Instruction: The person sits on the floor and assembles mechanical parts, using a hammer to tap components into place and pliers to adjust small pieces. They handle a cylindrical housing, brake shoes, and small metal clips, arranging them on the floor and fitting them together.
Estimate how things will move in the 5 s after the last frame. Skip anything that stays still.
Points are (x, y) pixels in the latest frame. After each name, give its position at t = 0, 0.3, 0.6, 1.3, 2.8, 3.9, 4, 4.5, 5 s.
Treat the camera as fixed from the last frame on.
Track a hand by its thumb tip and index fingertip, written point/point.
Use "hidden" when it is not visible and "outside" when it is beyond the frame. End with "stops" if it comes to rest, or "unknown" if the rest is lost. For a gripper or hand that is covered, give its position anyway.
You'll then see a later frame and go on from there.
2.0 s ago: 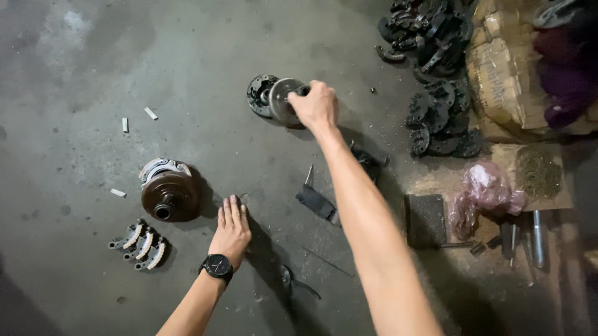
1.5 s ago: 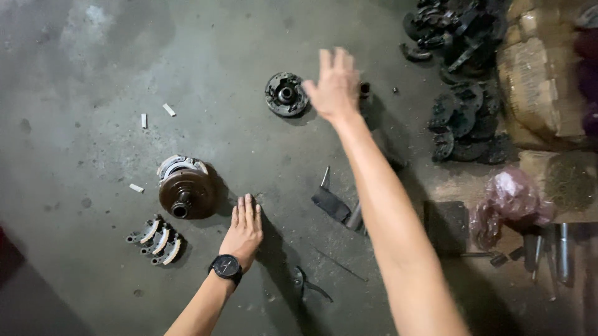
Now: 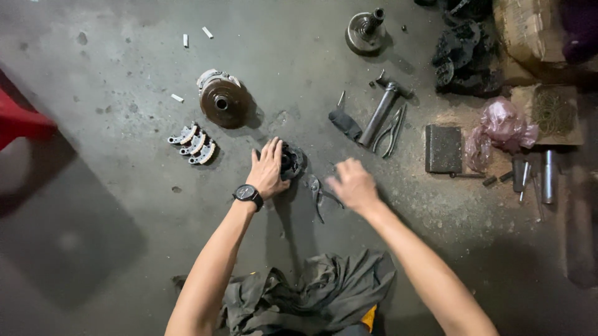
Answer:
dark round clutch plate assembly: (286, 162) (287, 159) (287, 156) (288, 164) (295, 159) (298, 155) stops
black-handled snap ring pliers: (320, 194) (344, 181) stops
screwdriver with thick black grip: (344, 122) (344, 122) (340, 119) (326, 164) (325, 167) (334, 178) (341, 182) (337, 181) (333, 181)
left hand: (288, 186)/(279, 141) (286, 184)/(270, 141) (282, 181)/(263, 139) (303, 183)/(276, 149) (289, 183)/(286, 145) (294, 179)/(293, 163) (292, 179)/(294, 171) (291, 181)/(293, 172) (299, 163)/(278, 140)
right hand: (328, 180)/(339, 169) (333, 188)/(343, 176) (342, 130)/(357, 111) (319, 166)/(323, 149) (313, 190)/(302, 179) (324, 178)/(326, 174) (338, 185)/(338, 184) (324, 182)/(330, 180) (325, 185)/(329, 187)

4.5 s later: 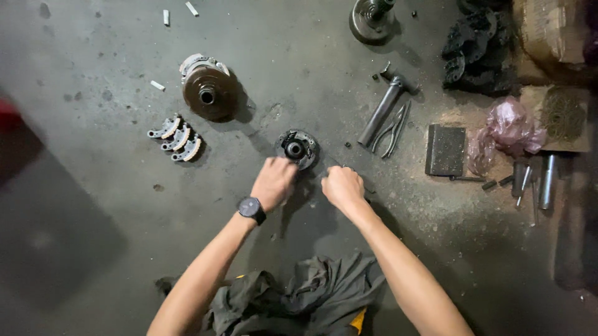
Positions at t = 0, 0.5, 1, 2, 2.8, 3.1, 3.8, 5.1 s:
screwdriver with thick black grip: (339, 179) (335, 179) (331, 179) (330, 185) (338, 158) (325, 167) hidden (328, 181)
left hand: (289, 176)/(291, 167) (298, 158)/(276, 131) (295, 183)/(288, 131) (292, 178)/(286, 140) (293, 181)/(287, 143) (293, 179)/(288, 143) (285, 175)/(289, 169) (286, 179)/(288, 130)
right hand: (324, 179)/(329, 176) (324, 181)/(328, 183) (324, 183)/(328, 179) (309, 189)/(306, 178) (314, 182)/(302, 176) (314, 184)/(307, 179) (319, 182)/(320, 182) (318, 185)/(323, 179)

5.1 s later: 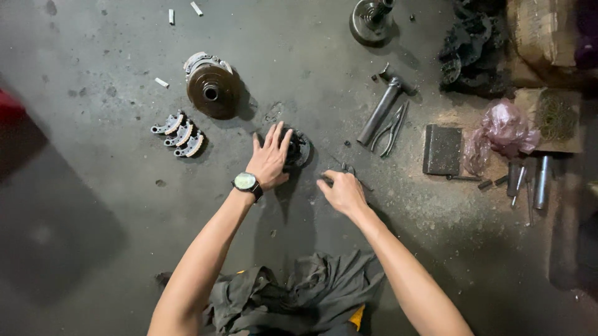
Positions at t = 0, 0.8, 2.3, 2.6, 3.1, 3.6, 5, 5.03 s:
dark round clutch plate assembly: (292, 149) (303, 155) (304, 155) (304, 157) (305, 158) (308, 157) (305, 149) (305, 150)
screwdriver with thick black grip: (329, 179) (329, 177) (326, 166) (332, 153) (335, 145) (318, 168) (346, 119) (346, 119)
left hand: (287, 178)/(288, 128) (289, 179)/(301, 130) (284, 169)/(288, 142) (287, 163)/(288, 142) (288, 163)/(288, 145) (287, 160)/(286, 150) (308, 176)/(295, 129) (309, 175)/(296, 128)
right hand: (318, 184)/(324, 177) (322, 171)/(322, 162) (301, 174)/(295, 161) (302, 170)/(295, 161) (306, 168)/(300, 163) (302, 166)/(305, 164) (337, 176)/(351, 162) (338, 176)/(350, 163)

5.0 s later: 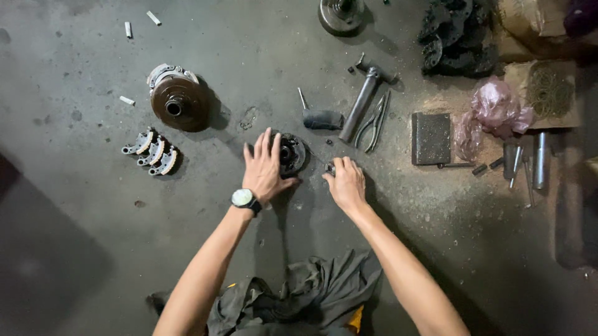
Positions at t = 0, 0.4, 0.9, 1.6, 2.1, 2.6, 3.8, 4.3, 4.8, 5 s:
dark round clutch plate assembly: (286, 154) (275, 155) (275, 155) (272, 163) stops
black-handled snap ring pliers: (332, 171) (343, 186) stops
silver long-nose pliers: (373, 123) (373, 123) (390, 117) (301, 190) (300, 183) (295, 180) (298, 184) (294, 187) (318, 188) (307, 185)
left hand: (293, 179)/(274, 133) (290, 170)/(256, 139) (286, 176)/(260, 142) (282, 185)/(255, 150) (282, 185)/(255, 150) (284, 186)/(257, 151) (284, 187)/(256, 151) (285, 184)/(256, 149) (281, 191)/(256, 143) (274, 190)/(262, 141)
right hand: (324, 177)/(336, 163) (354, 156)/(357, 157) (385, 108)/(391, 112) (305, 199)/(312, 197) (309, 192)/(321, 186) (310, 183)/(313, 176) (308, 191)/(317, 192) (293, 193)/(293, 200) (321, 196)/(327, 195) (314, 194)/(320, 189)

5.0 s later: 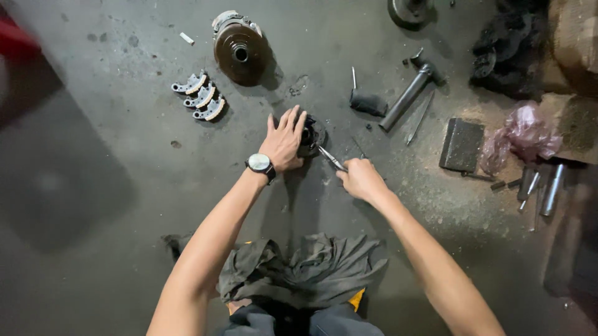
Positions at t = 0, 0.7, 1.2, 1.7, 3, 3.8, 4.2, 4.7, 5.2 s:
silver long-nose pliers: (335, 162) (321, 137) (322, 160) (344, 177) (324, 155) (349, 161) (404, 140) stops
left hand: (299, 162)/(301, 111) (311, 156)/(295, 113) (309, 160)/(294, 115) (286, 151)/(312, 120) (309, 161)/(294, 115) (305, 159)/(295, 113) (304, 161)/(297, 114) (306, 160)/(293, 116) (307, 159)/(293, 115)
right hand: (339, 173)/(344, 171) (326, 157)/(325, 154) (325, 172)/(335, 172) (341, 185)/(342, 193) (332, 172)/(338, 166) (349, 169)/(346, 174) (372, 135)/(382, 126) (308, 125)/(321, 117) (319, 147)/(317, 132)

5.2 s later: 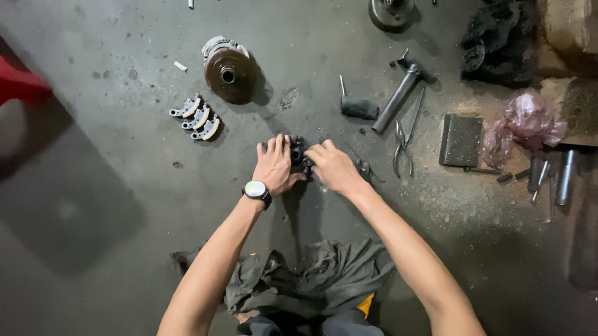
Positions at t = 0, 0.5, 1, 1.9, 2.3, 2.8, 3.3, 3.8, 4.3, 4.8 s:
dark round clutch plate assembly: (296, 156) (295, 156) (295, 157) (293, 166) (294, 170) (297, 160) (299, 157) (300, 159) (298, 163) (298, 163)
worn dark curved clutch shoe: hidden (301, 167) (306, 161) (248, 137) (242, 139) stops
worn dark curved clutch shoe: hidden hidden hidden hidden hidden hidden hidden (307, 159) (303, 153) (241, 150)
small dark clutch spring: hidden hidden hidden (302, 118) (295, 112) (287, 104) stops
small dark clutch spring: hidden hidden hidden hidden hidden hidden hidden hidden (313, 144) (309, 118)
left hand: (303, 179)/(285, 138) (298, 177)/(284, 137) (299, 178)/(282, 138) (250, 141)/(244, 144) (304, 190)/(290, 144) (296, 172)/(283, 144) (295, 166)/(285, 140) (291, 164)/(285, 141) (303, 162)/(298, 150) (251, 155)/(244, 145)
right hand: (313, 166)/(309, 153) (311, 169)/(308, 160) (307, 168)/(312, 156) (301, 125)/(303, 118) (307, 122)/(308, 107) (298, 150)/(313, 136) (316, 156)/(322, 139) (315, 168)/(307, 156) (312, 147)/(310, 143) (304, 122)/(306, 114)

